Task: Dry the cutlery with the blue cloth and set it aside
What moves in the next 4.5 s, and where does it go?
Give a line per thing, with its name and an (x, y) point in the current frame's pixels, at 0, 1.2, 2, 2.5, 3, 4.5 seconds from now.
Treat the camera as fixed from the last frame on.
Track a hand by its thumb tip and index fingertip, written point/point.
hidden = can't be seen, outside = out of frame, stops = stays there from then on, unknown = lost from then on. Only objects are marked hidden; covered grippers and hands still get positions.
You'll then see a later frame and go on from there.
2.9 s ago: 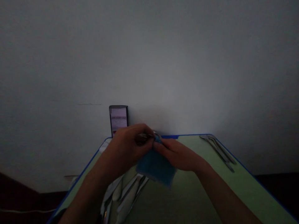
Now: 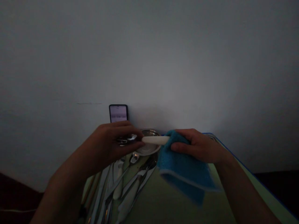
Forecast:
blue cloth: (185, 167) (175, 163) (173, 166) (173, 167) (172, 167) (186, 170)
small fork with white handle: (146, 140) (158, 143) (158, 149) (158, 150) (158, 150) (161, 144)
left hand: (143, 144)/(141, 141) (157, 148)/(152, 158) (156, 151)/(152, 162) (154, 151)/(148, 164) (151, 152)/(146, 166) (148, 139)/(152, 138)
right hand: (172, 149)/(166, 147) (168, 150)/(159, 146) (168, 156)/(157, 152) (167, 158)/(160, 156) (167, 158)/(161, 157) (170, 153)/(170, 153)

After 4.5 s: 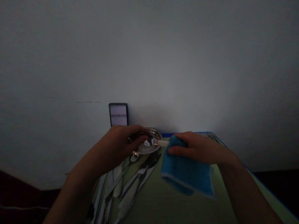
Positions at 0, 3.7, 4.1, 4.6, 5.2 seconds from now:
blue cloth: (186, 170) (181, 167) (185, 166) (182, 163) (184, 159)
small fork with white handle: (161, 143) hidden (182, 190) (182, 188) (182, 186)
right hand: (170, 152)/(170, 152) (185, 162)/(180, 159) (194, 153)/(185, 158) (192, 154)/(184, 159) (187, 156)/(182, 162)

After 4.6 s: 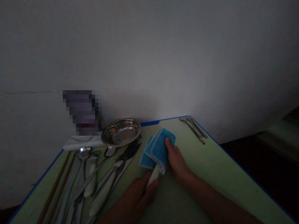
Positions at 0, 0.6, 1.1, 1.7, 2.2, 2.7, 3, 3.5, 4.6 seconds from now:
blue cloth: (157, 150) (158, 146) (154, 148) (152, 146) (157, 145) (155, 145) (154, 145) (158, 144) (158, 141)
small fork with white handle: (155, 174) (155, 173) (152, 173) (151, 171) (153, 171) (151, 173) (150, 171) (151, 171) (149, 166)
left hand: (158, 182)/(161, 173) (157, 182)/(159, 171) (154, 179)/(156, 172) (153, 180)/(155, 169) (155, 180)/(156, 169) (153, 178)/(153, 168) (151, 175)/(152, 167) (153, 179)/(156, 170) (147, 174)/(148, 160)
right hand: (166, 140)/(160, 145) (160, 143)/(157, 149) (155, 148)/(155, 145) (156, 146)/(156, 141) (159, 142)/(161, 155) (155, 147)/(155, 142) (156, 145)/(156, 142) (161, 140)/(161, 151) (161, 140)/(162, 148)

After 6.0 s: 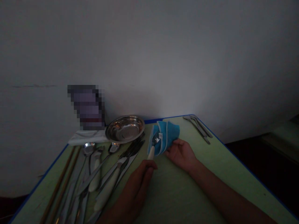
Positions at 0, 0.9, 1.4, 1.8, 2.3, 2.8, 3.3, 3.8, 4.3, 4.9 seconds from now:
blue cloth: (164, 136) (168, 135) (164, 139) (166, 142) (169, 141) (159, 146) stops
small fork with white handle: (152, 152) (151, 153) (154, 156) (156, 158) (156, 158) (157, 162) stops
left hand: (152, 170)/(156, 171) (149, 168)/(153, 171) (152, 171)/(156, 176) (153, 176)/(158, 180) (153, 174)/(157, 179) (155, 176)/(160, 182) (154, 173)/(159, 178) (155, 175)/(160, 180) stops
right hand: (172, 141)/(170, 136) (175, 136)/(171, 133) (171, 140)/(167, 137) (170, 136)/(167, 139) (173, 134)/(167, 135) (161, 145)/(159, 142) (159, 148)/(157, 141) (162, 142)/(158, 146) (158, 149)/(157, 144) (163, 140)/(160, 145)

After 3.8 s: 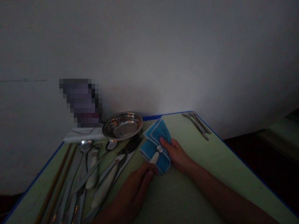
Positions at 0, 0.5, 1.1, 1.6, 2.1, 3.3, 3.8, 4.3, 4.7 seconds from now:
small fork with white handle: (155, 158) (155, 158) (155, 158) (157, 162) (160, 167) (157, 162) (156, 158) (155, 162) (158, 164)
left hand: (153, 172)/(158, 177) (153, 173)/(159, 177) (153, 174)/(159, 177) (151, 184)/(161, 182) (156, 196)/(166, 182) (153, 191)/(165, 185) (155, 185)/(164, 180) (153, 181)/(157, 193) (155, 177)/(162, 168)
right hand: (160, 139)/(156, 143) (157, 146)/(155, 141) (161, 137)/(158, 142) (161, 136)/(158, 141) (163, 135)/(159, 143) (158, 140)/(154, 145) (166, 132)/(157, 135) (158, 143)/(155, 143) (156, 144)/(154, 145)

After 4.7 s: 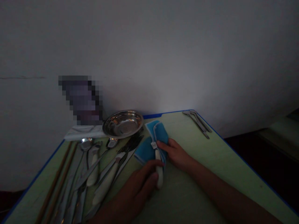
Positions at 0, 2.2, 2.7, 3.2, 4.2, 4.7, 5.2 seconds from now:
blue cloth: (153, 144) (169, 156) (159, 155) (164, 176) (171, 186) (180, 179) (172, 181)
small fork with white handle: (159, 162) (146, 157) (140, 155) (144, 158) (152, 161) (156, 162) (151, 164)
left hand: (156, 175)/(163, 167) (145, 153)/(142, 150) (142, 153)/(137, 151) (145, 156)/(140, 154) (152, 163)/(152, 181) (149, 157)/(150, 174) (149, 158)/(151, 171)
right hand: (157, 142)/(155, 144) (163, 138)/(149, 149) (163, 142)/(159, 140) (153, 163)/(151, 156) (154, 171)/(159, 172) (163, 167)/(167, 166) (156, 167)/(160, 165)

